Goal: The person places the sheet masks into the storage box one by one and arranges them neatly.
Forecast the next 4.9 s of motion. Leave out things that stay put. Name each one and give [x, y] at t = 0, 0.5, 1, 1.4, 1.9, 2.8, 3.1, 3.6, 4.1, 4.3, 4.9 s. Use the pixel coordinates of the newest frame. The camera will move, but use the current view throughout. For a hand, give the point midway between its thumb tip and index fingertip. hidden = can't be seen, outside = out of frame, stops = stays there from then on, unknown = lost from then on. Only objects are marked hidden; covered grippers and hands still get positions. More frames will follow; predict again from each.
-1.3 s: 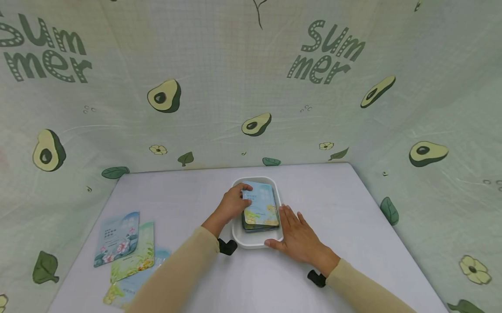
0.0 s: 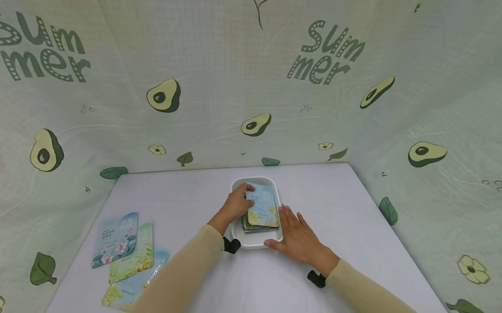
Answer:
blue sheet mask packet with pink flowers: [115, 239] [115, 239] [115, 239] [115, 239] [136, 234] [169, 226] [168, 226] [169, 222] [169, 216] [170, 213] [176, 204]
left hand: [256, 198] [255, 199] [242, 194] [204, 207] unknown

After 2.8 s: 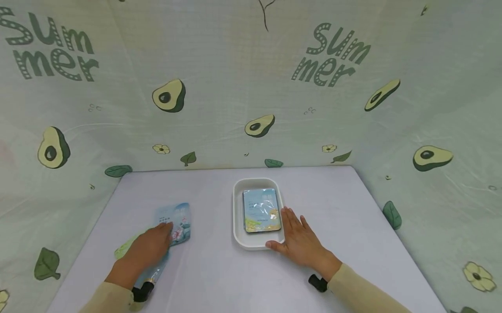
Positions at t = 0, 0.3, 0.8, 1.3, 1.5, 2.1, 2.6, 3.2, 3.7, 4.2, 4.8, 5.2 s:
blue sheet mask packet with pink flowers: [172, 225] [171, 225] [172, 221] [172, 215] [173, 212] [180, 203] [188, 202] [203, 194] [228, 195] [253, 199] [261, 205] [262, 206]
left hand: [169, 234] [166, 224] [167, 221] [163, 213] [160, 209] [165, 196] [175, 195] [188, 188] [216, 188] [243, 191] [253, 197] [256, 199]

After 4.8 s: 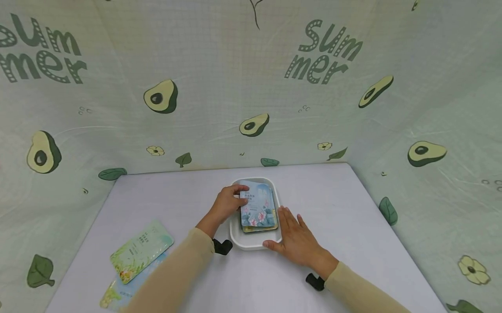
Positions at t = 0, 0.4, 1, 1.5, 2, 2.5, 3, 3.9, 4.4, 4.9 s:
green sheet mask packet: [142, 251] [142, 251] [142, 251] [142, 251] [142, 251] [142, 251] [141, 250] [193, 223] stops
left hand: [249, 196] [252, 199] [252, 199] [244, 193] [218, 203] [169, 233] [134, 263] [195, 228] [195, 216] [195, 217]

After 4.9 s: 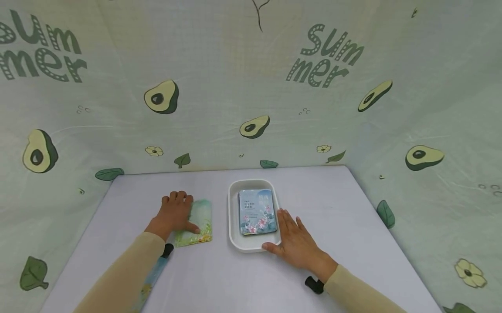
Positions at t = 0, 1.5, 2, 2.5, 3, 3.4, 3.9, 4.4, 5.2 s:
green sheet mask packet: [193, 223] [196, 208] [201, 208] [209, 202] [239, 199] [257, 204] [259, 207] stops
left hand: [194, 218] [188, 202] [191, 202] [198, 196] [231, 192] [251, 198] [252, 201] [228, 196] [121, 285]

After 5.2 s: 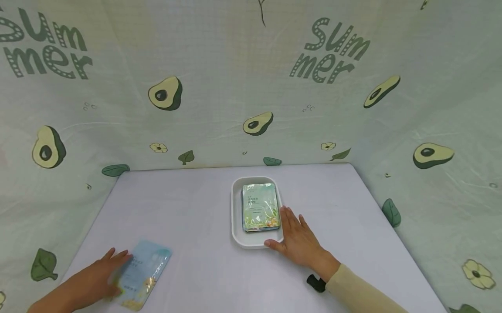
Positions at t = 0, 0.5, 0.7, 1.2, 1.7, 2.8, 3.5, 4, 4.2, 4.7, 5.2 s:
light blue and yellow sheet mask packet: [140, 274] [149, 263] [157, 254] [176, 237] [189, 230] [189, 214] [187, 214] [189, 206] [192, 200] [208, 195] [242, 192]
left hand: [126, 279] [142, 271] [150, 263] [171, 245] [187, 228] [186, 212] [178, 213] [180, 206] [182, 201] [198, 194] [233, 190]

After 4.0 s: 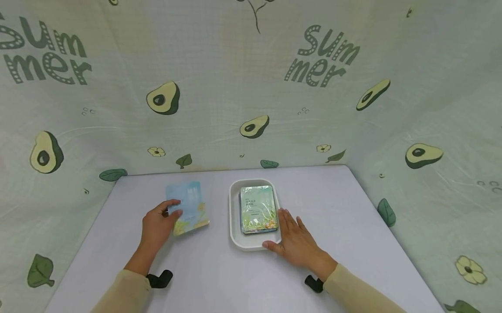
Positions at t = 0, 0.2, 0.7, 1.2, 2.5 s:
light blue and yellow sheet mask packet: [187, 208] [190, 202] [205, 197] [239, 193] [258, 202]
left hand: [178, 209] [180, 203] [196, 197] [231, 192] [253, 198]

